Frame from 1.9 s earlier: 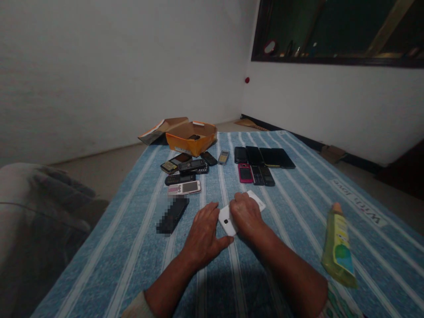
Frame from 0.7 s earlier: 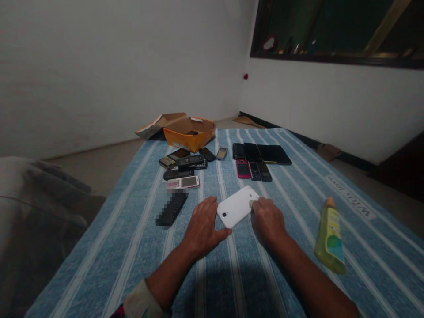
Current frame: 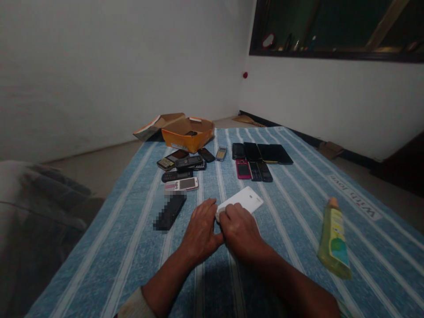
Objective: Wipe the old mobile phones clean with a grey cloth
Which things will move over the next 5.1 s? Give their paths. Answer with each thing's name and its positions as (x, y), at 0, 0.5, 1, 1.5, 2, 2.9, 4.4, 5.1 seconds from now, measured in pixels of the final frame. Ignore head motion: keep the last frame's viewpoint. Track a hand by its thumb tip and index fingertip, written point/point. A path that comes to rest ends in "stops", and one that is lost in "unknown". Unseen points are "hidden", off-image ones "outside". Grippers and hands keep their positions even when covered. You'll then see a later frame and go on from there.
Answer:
small grey cloth: (221, 213) (223, 208) (233, 201) (242, 196) (251, 190) hidden (256, 200) (250, 199)
left hand: (223, 230)/(221, 209) (227, 234)/(221, 210) (226, 235)/(222, 211) (227, 234)/(222, 211) (227, 234)/(222, 211) (227, 234)/(221, 211) (232, 229)/(223, 207) (234, 230)/(225, 207)
right hand: (225, 222)/(223, 223) (226, 211)/(225, 212) (247, 192)/(246, 194) (248, 194)/(246, 196) (253, 193)/(251, 195) (250, 191)/(248, 193) (258, 208)/(255, 208) (254, 195)/(252, 197)

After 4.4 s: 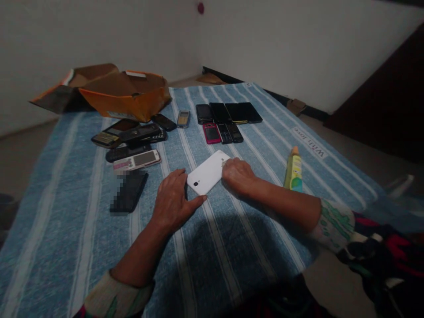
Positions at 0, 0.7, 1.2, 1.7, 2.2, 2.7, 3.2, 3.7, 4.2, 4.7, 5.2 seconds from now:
small grey cloth: (225, 165) (218, 165) (205, 173) (212, 158) (197, 170) (190, 179) (188, 180) (206, 165) (205, 167) (201, 171) (191, 178)
left hand: (203, 196)/(191, 178) (205, 196)/(193, 178) (205, 196)/(193, 180) (203, 200)/(191, 183) (203, 201)/(191, 181) (202, 203)/(190, 181) (202, 202)/(190, 180) (199, 204)/(189, 183) (197, 205)/(189, 185) stops
right hand: (228, 171)/(225, 173) (222, 160)/(221, 163) (211, 174)/(210, 177) (214, 161)/(215, 163) (196, 175)/(198, 177) (193, 177)/(194, 179) (191, 178)/(192, 181) (209, 166)/(208, 169) (210, 168)/(206, 172) (207, 174)/(202, 177) (197, 178)/(193, 182)

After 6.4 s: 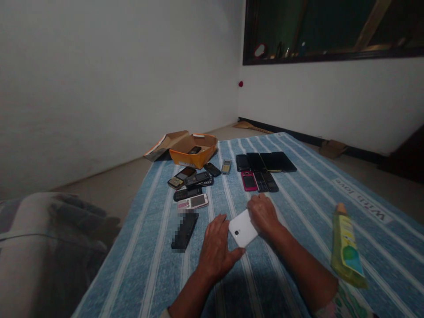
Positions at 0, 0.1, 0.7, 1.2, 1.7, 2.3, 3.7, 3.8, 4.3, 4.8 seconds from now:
small grey cloth: hidden hidden (256, 205) (253, 224) (239, 221) (233, 224) (232, 229) (231, 231) (231, 225) hidden
right hand: (254, 206)/(252, 209) (247, 211)/(245, 216) (261, 209)/(257, 210) (255, 235)/(248, 230) (238, 235)/(234, 230) (236, 228)/(234, 228) (234, 232)/(234, 236) (233, 236)/(233, 238) (233, 227)/(233, 230) (240, 216)/(240, 220)

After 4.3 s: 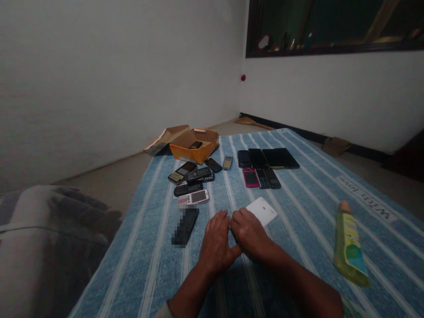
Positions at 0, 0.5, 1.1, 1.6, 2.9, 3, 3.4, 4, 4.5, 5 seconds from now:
small grey cloth: (231, 222) hidden hidden (254, 204) hidden hidden (244, 212) (257, 201) (233, 219) hidden
right hand: (234, 223)/(233, 226) (240, 212)/(240, 216) (252, 205)/(250, 209) (258, 207)/(256, 210) (258, 204)/(256, 207) (256, 206)/(254, 208) (246, 214)/(246, 216) (259, 205)/(257, 207) (235, 224)/(234, 225) (230, 218)/(230, 220)

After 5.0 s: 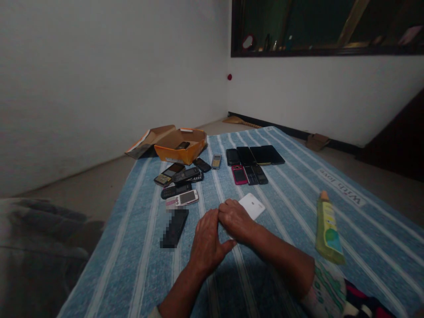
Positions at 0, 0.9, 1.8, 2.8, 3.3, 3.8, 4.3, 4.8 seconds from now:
small grey cloth: hidden hidden (244, 199) (257, 213) (246, 221) (256, 213) (239, 229) (232, 227)
right hand: (220, 217)/(221, 219) (225, 214)/(225, 216) (245, 204)/(244, 205) (261, 219)/(259, 219) (247, 228)/(249, 231) (257, 220)/(257, 222) (242, 235)/(244, 239) (229, 239)/(229, 243)

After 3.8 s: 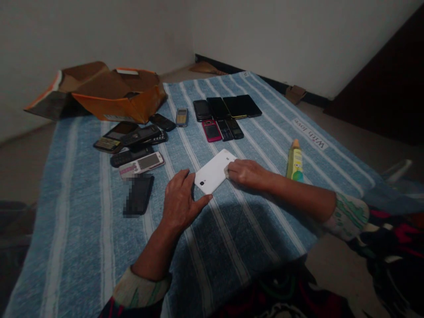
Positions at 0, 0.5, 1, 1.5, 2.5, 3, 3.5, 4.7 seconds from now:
small grey cloth: (227, 170) (211, 188) (203, 187) (194, 187) (197, 183) (227, 163) (216, 180) (194, 183)
left hand: (210, 195)/(197, 176) (209, 194)/(196, 176) (200, 200)/(197, 175) (199, 200)/(195, 176) (204, 202)/(195, 179) (206, 200)/(195, 180) (206, 200)/(196, 179) (203, 200)/(194, 179)
right hand: (228, 177)/(230, 179) (213, 193)/(216, 196) (201, 199)/(202, 202) (196, 196)/(195, 195) (201, 186)/(200, 189) (231, 165)/(230, 171) (219, 185)/(218, 189) (195, 187)/(194, 187)

